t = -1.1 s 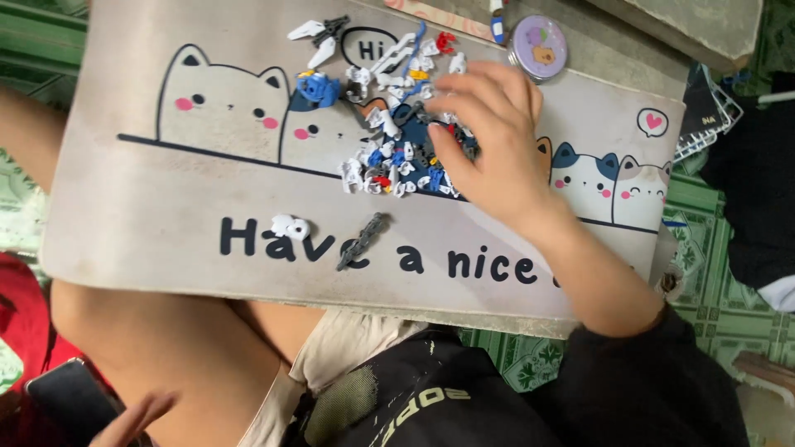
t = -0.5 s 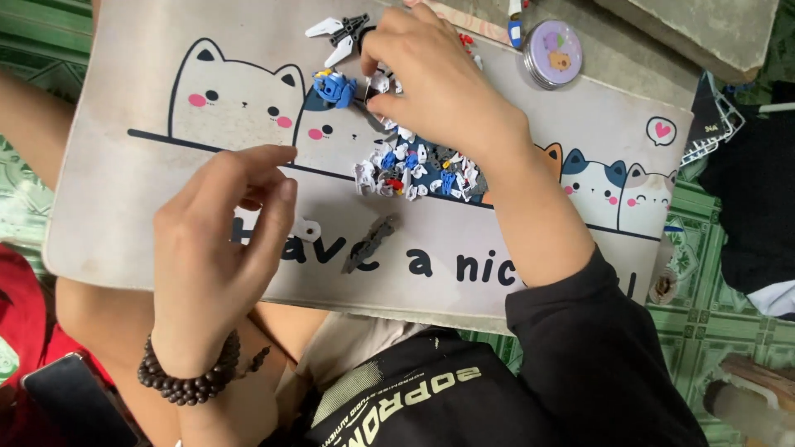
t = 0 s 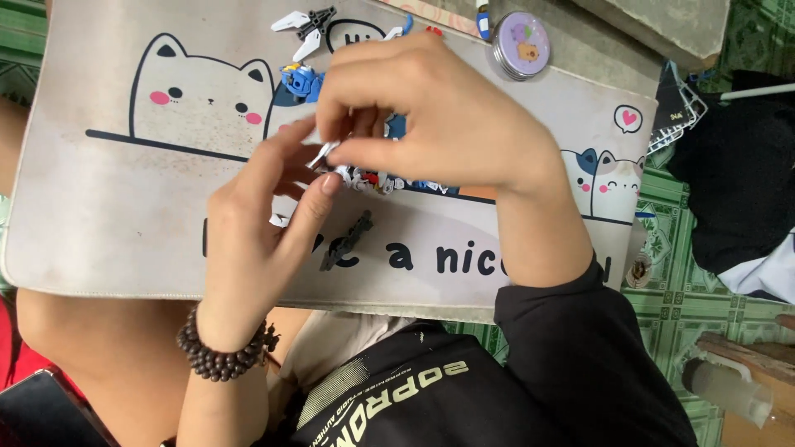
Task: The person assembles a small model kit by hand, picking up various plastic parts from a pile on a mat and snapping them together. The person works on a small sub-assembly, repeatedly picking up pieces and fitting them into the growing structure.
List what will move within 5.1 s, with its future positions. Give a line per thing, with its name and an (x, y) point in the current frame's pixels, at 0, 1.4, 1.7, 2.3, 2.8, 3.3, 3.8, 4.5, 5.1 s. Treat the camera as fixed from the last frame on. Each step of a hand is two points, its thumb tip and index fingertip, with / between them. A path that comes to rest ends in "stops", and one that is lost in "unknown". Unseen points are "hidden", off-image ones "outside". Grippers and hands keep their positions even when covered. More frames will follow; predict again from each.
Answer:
dark gray jointed model frame with yellow tip: (347, 240) (427, 185) (432, 202) (438, 203) (409, 213) (415, 213) (404, 221) stops
small white armor piece: (324, 155) (367, 205) (385, 235) (394, 236) (381, 207) (395, 222) stops
left hand: (338, 179)/(313, 131) (402, 222)/(391, 207) (419, 235)/(404, 250) (421, 245)/(427, 231) (381, 230)/(387, 190) (397, 240)/(405, 215) (384, 224)/(398, 214) (378, 215)/(378, 217) (378, 228)/(396, 215)
right hand: (344, 154)/(344, 134) (429, 199)/(443, 173) (443, 206)/(447, 180) (458, 200)/(454, 170) (421, 225)/(424, 207) (420, 247)/(425, 201) (411, 231)/(420, 199) (401, 249)/(412, 224) (409, 237)/(417, 217)

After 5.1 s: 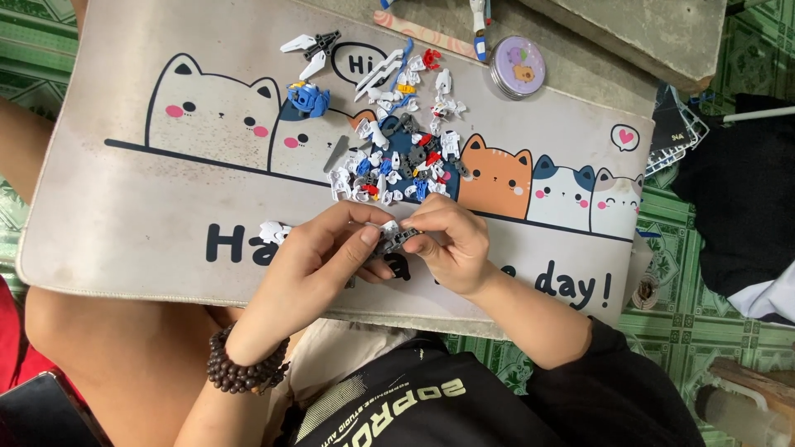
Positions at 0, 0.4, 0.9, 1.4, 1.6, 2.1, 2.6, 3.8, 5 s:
dark gray jointed model frame with yellow tip: (399, 240) (404, 240) (400, 246) (407, 245) (414, 245) (410, 225) (406, 232) (392, 242) (388, 245)
small white armor piece: (389, 228) (389, 227) (379, 241) (388, 239) (387, 244) (377, 227) hidden hidden hidden
left hand: (372, 238)/(390, 226) (378, 243)/(392, 216) (401, 255)/(385, 244) (386, 242)/(401, 247) (382, 250)/(401, 234) (389, 244)/(378, 217) (389, 239)/(392, 234) (382, 259)/(391, 275) (372, 257)/(393, 265)
right hand: (402, 248)/(410, 229) (406, 248)/(412, 228) (400, 257)/(406, 237) (407, 252)/(407, 232) (411, 254)/(419, 234) (413, 236)/(417, 219) (412, 242)/(407, 224) (420, 265)/(410, 258) (403, 276)/(403, 262)

